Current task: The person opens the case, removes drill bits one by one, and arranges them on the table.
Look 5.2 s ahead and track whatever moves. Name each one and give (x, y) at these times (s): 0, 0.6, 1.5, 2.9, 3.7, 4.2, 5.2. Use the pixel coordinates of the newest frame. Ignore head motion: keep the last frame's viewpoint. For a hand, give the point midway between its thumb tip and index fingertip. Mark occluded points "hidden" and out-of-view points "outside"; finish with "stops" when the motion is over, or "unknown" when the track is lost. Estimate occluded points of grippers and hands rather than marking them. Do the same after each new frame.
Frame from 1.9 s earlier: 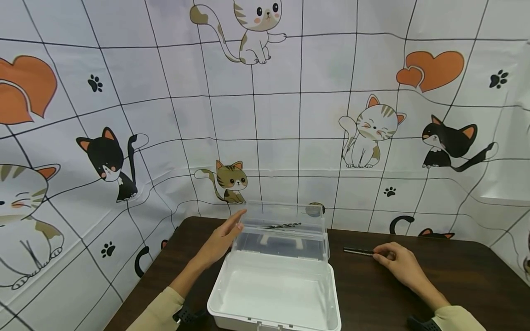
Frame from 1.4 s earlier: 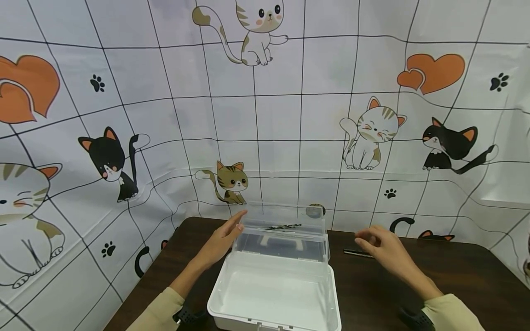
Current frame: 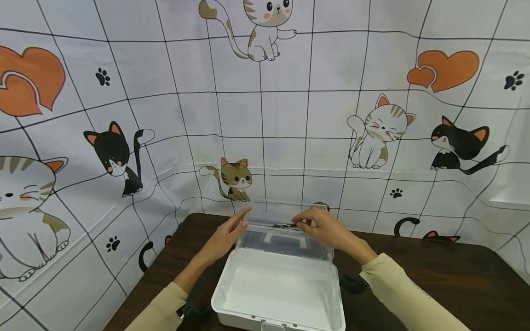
metal twist drill bit: hidden (286, 226) (284, 226) (343, 228) (371, 262) (369, 254) (366, 255)
right hand: (291, 223) (292, 226) (295, 224) (347, 225) (382, 249) (380, 249) (376, 255)

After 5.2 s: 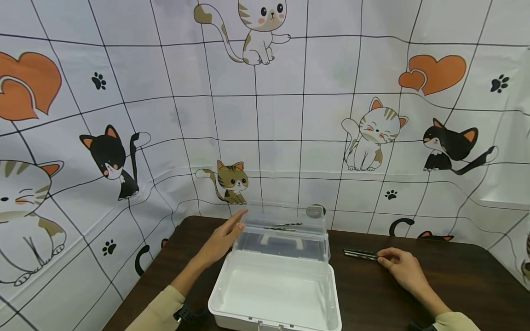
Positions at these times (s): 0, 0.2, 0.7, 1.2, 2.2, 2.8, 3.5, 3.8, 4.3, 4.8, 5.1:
dark twist drill bit: hidden hidden hidden hidden hidden hidden hidden (278, 227) (277, 225) (282, 217) (297, 222)
right hand: (372, 255) (372, 255) (374, 252) (364, 242) (327, 221) (293, 214) (283, 227) (284, 230) (284, 225) (291, 216) (305, 220)

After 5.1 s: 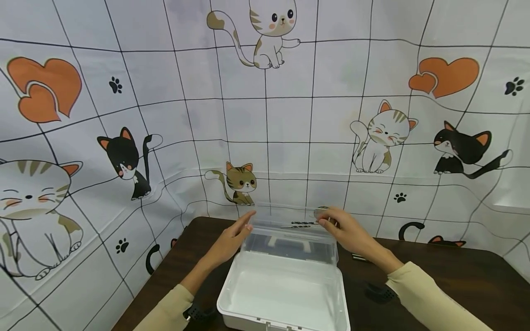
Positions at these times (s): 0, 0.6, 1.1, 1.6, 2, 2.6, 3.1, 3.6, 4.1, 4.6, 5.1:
dark twist drill bit: (305, 223) (337, 232) (364, 241) (368, 260) stops
right hand: (313, 222) (346, 231) (374, 240) (376, 259) (376, 261) (374, 262) (373, 262) (369, 255) (347, 230) (316, 221) (310, 232)

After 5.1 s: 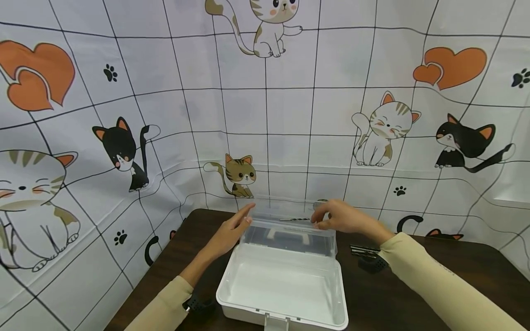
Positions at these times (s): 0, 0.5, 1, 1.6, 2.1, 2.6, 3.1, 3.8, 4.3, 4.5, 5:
thin metal drill bit: hidden hidden (301, 220) (303, 220) (315, 215) (349, 220) (370, 246) (368, 259) stops
right hand: (310, 225) (310, 226) (310, 227) (313, 220) (324, 215) (358, 220) (380, 246) (375, 259) (375, 257) stops

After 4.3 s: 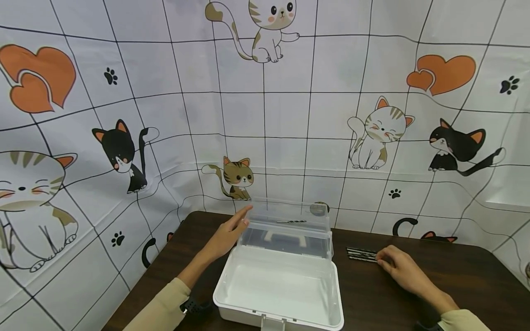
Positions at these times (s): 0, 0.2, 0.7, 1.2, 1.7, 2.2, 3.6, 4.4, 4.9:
small dark drill bit: (296, 222) (296, 222) (296, 222) (296, 222) (296, 222) (296, 222) (294, 226) (299, 224) (314, 217)
right hand: (371, 259) (371, 259) (374, 256) (361, 237) (330, 215) (305, 220) (297, 227) (300, 222) (319, 217)

